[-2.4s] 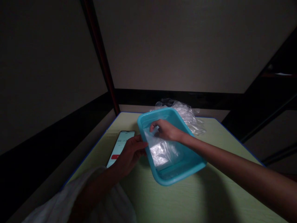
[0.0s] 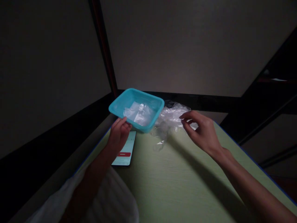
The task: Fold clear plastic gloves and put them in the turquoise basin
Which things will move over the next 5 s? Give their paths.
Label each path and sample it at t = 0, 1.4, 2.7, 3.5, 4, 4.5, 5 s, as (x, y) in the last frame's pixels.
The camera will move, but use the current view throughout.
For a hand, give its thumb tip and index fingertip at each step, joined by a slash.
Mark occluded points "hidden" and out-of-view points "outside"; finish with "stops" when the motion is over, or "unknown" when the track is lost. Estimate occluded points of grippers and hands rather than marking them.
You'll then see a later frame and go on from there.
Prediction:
turquoise plastic basin: (137, 110) hidden (125, 116) stops
folded clear plastic glove: (138, 114) hidden (131, 115) stops
clear plastic glove: (161, 134) (160, 135) (164, 165) (171, 164) (175, 163) (173, 165) (180, 167)
right hand: (185, 122)/(180, 121) (166, 144)/(162, 138) (178, 167)/(175, 160) (187, 153)/(190, 153) (187, 148)/(189, 154) (184, 154)/(184, 152) (191, 142)/(192, 147)

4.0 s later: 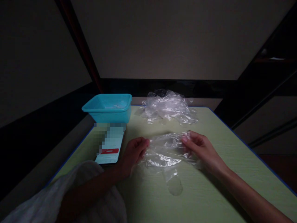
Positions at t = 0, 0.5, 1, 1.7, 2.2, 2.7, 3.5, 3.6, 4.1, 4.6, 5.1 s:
clear plastic glove: (167, 155) (166, 157) (173, 158) (166, 135) (162, 137) (164, 153) (161, 157) (164, 158) (162, 162) (164, 162) (176, 180)
left hand: (152, 140)/(144, 149) (153, 142)/(148, 152) (153, 145)/(150, 149) (138, 129)/(138, 131) (137, 135)/(139, 142) (137, 148)/(148, 151) (163, 192)/(169, 183) (164, 194)/(169, 186) (171, 203)/(180, 177) (171, 214)/(183, 184) (170, 193)/(176, 179)
right hand: (179, 139)/(183, 144) (176, 145)/(177, 143) (184, 131)/(186, 137) (200, 126)/(202, 128) (193, 143)/(190, 151) (187, 146)/(180, 146) (185, 137)/(181, 129) (188, 136)/(183, 128) (164, 157)/(152, 147) (170, 146)/(165, 133) (166, 154)/(157, 142)

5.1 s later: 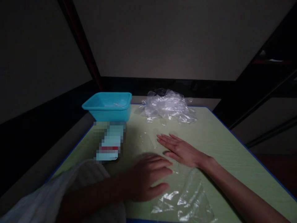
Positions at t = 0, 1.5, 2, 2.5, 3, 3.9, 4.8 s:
clear plastic glove: (174, 177) (169, 159) (173, 160) (171, 154) (174, 149) (172, 144) (170, 144)
left hand: (168, 189)/(174, 176) (159, 180)/(162, 174) (162, 178)/(167, 152) (153, 151)/(158, 146) (158, 175)/(166, 165) (158, 156)/(159, 160) (152, 152)/(152, 145)
right hand: (164, 152)/(156, 140) (174, 144)/(173, 138) (168, 146)/(161, 136) (175, 143)/(172, 136) (182, 182)/(163, 170) (193, 151)/(181, 144) (181, 147)/(177, 140)

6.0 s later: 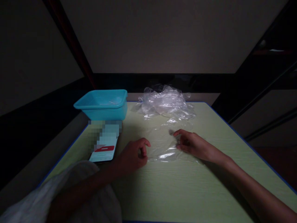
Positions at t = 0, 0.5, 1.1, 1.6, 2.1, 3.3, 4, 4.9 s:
clear plastic glove: (165, 143) (166, 143) (168, 143) (169, 142) (169, 142) (167, 143) (167, 160) (171, 173)
left hand: (144, 158)/(150, 150) (144, 154)/(148, 147) (147, 156)/(153, 151) (143, 155)/(153, 151) (161, 192)/(166, 158) (151, 160)/(155, 138) (156, 173)/(161, 162) (158, 183)/(164, 163)
right hand: (178, 146)/(173, 138) (182, 136)/(176, 132) (163, 160)/(158, 139) (163, 161)/(157, 140) (163, 160)/(157, 140) (176, 139)/(170, 130) (181, 134)/(176, 134) (178, 133)/(171, 129)

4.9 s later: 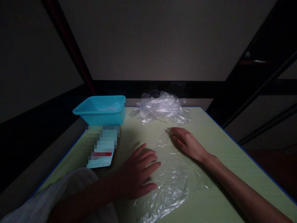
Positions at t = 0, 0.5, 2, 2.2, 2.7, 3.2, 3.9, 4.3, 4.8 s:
left hand: (156, 188)/(161, 167) (154, 182)/(161, 159) (154, 182)/(161, 160) (155, 182)/(161, 160) (154, 182)/(159, 160) (155, 183)/(158, 162) (154, 181)/(158, 160) stops
right hand: (174, 137)/(168, 134) (170, 141)/(163, 136) (170, 152)/(171, 150) (169, 160)/(171, 163) (175, 162)/(177, 165) (169, 156)/(164, 153) (168, 158)/(163, 154) (168, 158)/(164, 155) (170, 160)/(166, 153)

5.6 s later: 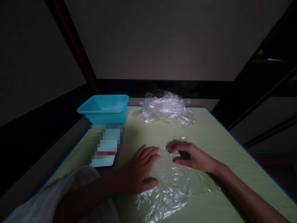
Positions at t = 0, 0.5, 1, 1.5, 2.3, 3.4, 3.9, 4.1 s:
left hand: (156, 184)/(162, 160) (156, 183)/(161, 160) (154, 183)/(160, 158) (157, 180)/(160, 155) (154, 169)/(163, 165) (148, 155)/(156, 154) (146, 153)/(153, 148) (142, 153)/(153, 148)
right hand: (173, 162)/(169, 156) (172, 161)/(170, 157) (178, 160)/(173, 150) (177, 147)/(173, 145) (189, 146)/(176, 143) (186, 145)/(169, 132) (187, 147)/(170, 130) (192, 145)/(176, 126)

